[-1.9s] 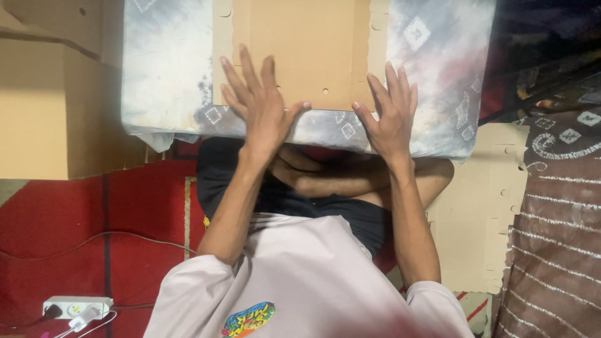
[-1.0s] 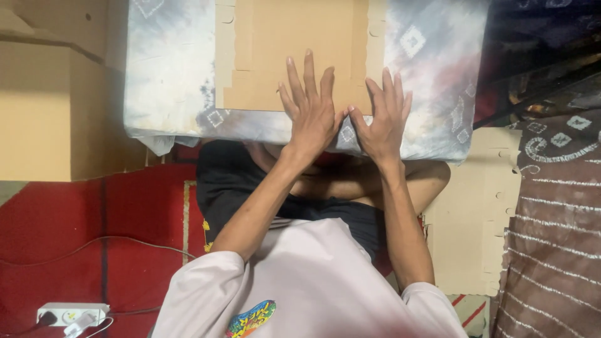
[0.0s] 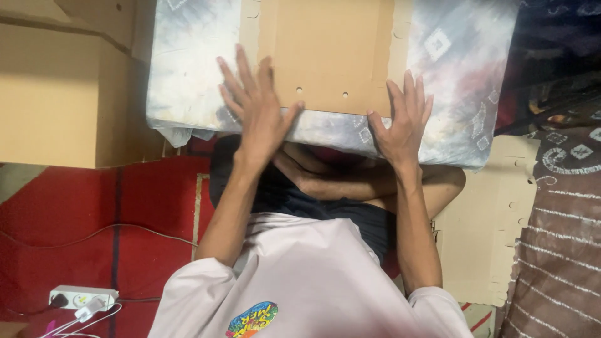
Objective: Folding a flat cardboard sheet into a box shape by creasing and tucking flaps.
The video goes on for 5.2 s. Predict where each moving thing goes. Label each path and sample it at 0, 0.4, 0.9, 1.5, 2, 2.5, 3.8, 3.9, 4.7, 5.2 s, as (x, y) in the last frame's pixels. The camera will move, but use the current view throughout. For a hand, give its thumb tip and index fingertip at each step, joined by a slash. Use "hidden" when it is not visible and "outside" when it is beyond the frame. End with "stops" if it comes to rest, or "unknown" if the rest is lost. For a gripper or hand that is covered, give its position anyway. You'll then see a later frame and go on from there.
left hand: (302, 103)/(269, 58) (372, 111)/(344, 66) (299, 99)/(249, 55) (354, 106)/(338, 60) (310, 97)/(266, 55) (354, 106)/(337, 61) (377, 112)/(345, 60) (375, 116)/(342, 57) (342, 97)/(309, 53) (369, 107)/(324, 48)

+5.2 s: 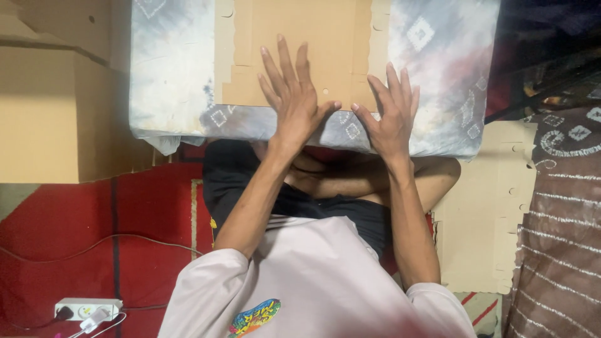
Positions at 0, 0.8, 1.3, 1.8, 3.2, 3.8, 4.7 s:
left hand: (354, 101)/(303, 44) (289, 95)/(236, 44) (332, 103)/(282, 45) (268, 97)/(212, 48) (279, 86)/(238, 49) (342, 104)/(314, 54) (352, 99)/(326, 51)

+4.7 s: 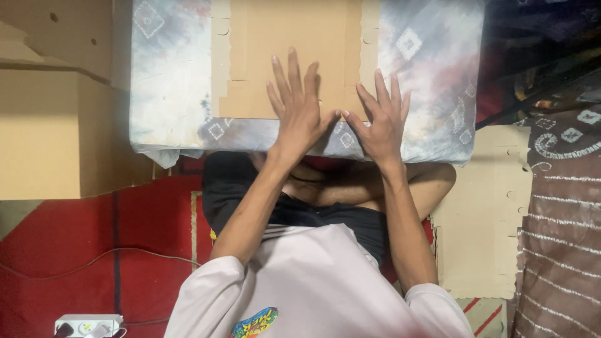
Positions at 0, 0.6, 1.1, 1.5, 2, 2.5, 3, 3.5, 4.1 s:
flat brown die-cut cardboard sheet: (295, 57) (296, 62) (295, 61) (295, 60) (295, 65) (295, 66) (294, 72) (295, 63) (297, 66)
left hand: (344, 109)/(317, 64) (284, 111)/(233, 66) (337, 111)/(302, 64) (335, 120)/(295, 65) (265, 111)/(194, 70) (355, 115)/(312, 61) (280, 116)/(216, 65) (347, 112)/(318, 61) (256, 113)/(204, 74)

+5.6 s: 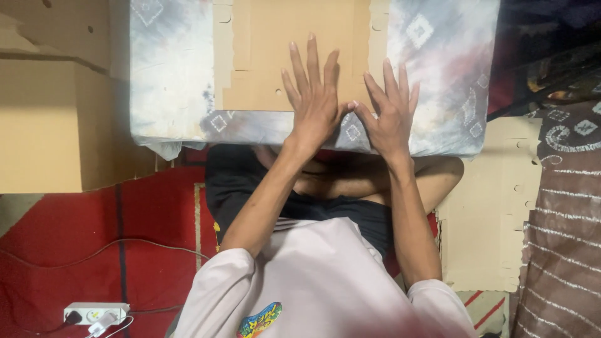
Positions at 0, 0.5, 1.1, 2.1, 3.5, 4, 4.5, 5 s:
left hand: (360, 101)/(336, 52) (299, 102)/(256, 49) (336, 98)/(309, 50) (254, 101)/(246, 89) (251, 103)/(246, 87) (255, 103)/(244, 89) (252, 103)/(246, 89) (253, 79)/(233, 58)
right hand: (352, 102)/(364, 74) (351, 101)/(363, 74) (352, 102)/(364, 74) (279, 108)/(290, 106) (324, 107)/(345, 107) (253, 107)/(270, 102) (350, 107)/(368, 108) (354, 59)/(370, 41)

